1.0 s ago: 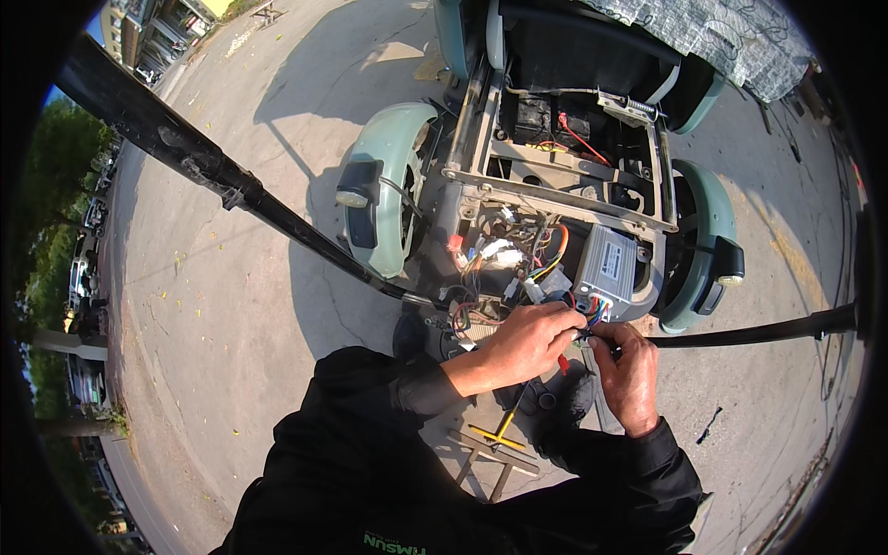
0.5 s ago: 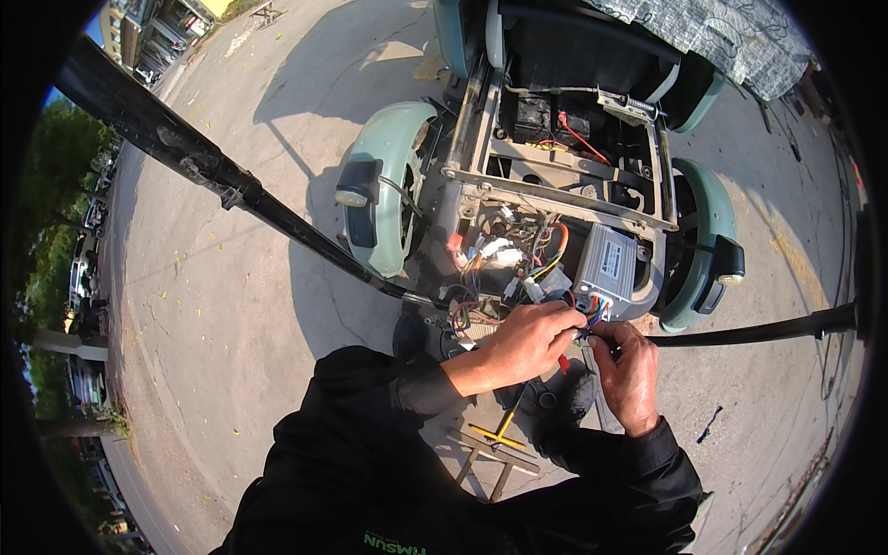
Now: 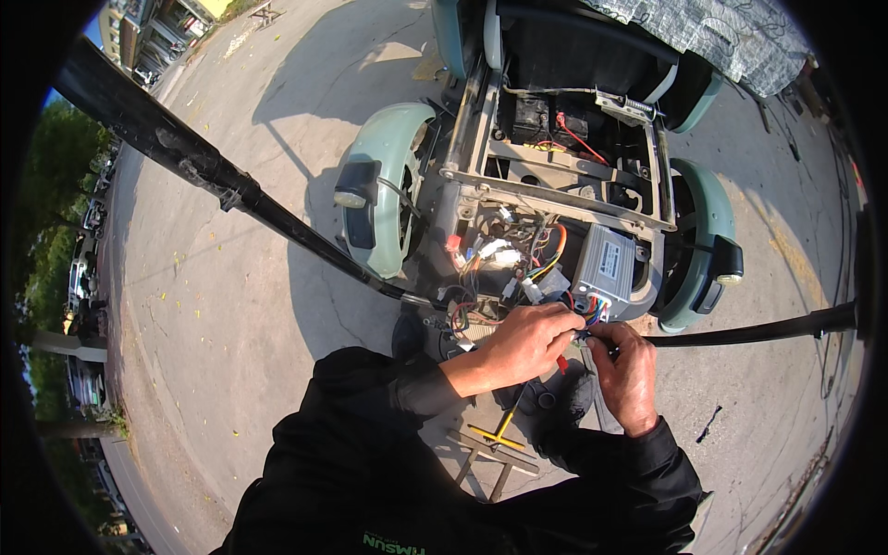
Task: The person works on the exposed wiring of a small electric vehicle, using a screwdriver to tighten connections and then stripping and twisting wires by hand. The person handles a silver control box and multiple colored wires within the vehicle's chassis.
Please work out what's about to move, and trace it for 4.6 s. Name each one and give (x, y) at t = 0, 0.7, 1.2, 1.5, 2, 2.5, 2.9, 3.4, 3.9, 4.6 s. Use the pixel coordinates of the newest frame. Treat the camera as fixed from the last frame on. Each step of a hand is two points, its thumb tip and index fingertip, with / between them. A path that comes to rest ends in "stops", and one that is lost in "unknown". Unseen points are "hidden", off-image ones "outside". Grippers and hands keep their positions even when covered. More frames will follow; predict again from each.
bundle of colored controller wires: (583, 325) (583, 327) (584, 326) (585, 325) (573, 324) (576, 322) (579, 320) (580, 321) (577, 322) (557, 308)
left hand: (570, 334)/(578, 323) (570, 334)/(577, 323) (570, 334)/(579, 324) (569, 335)/(578, 324) (563, 335)/(570, 324) (566, 334)/(571, 321) (570, 332)/(575, 319) (570, 333)/(574, 319) (564, 336)/(569, 325) (745, 333)/(758, 273)
right hand: (594, 343)/(596, 331) (593, 342)/(596, 330) (593, 343)/(595, 331) (594, 344)/(595, 330) (585, 346)/(586, 334) (588, 344)/(586, 328) (595, 340)/(594, 328) (593, 342)/(594, 331) (592, 346)/(593, 332) (590, 378)/(596, 369)

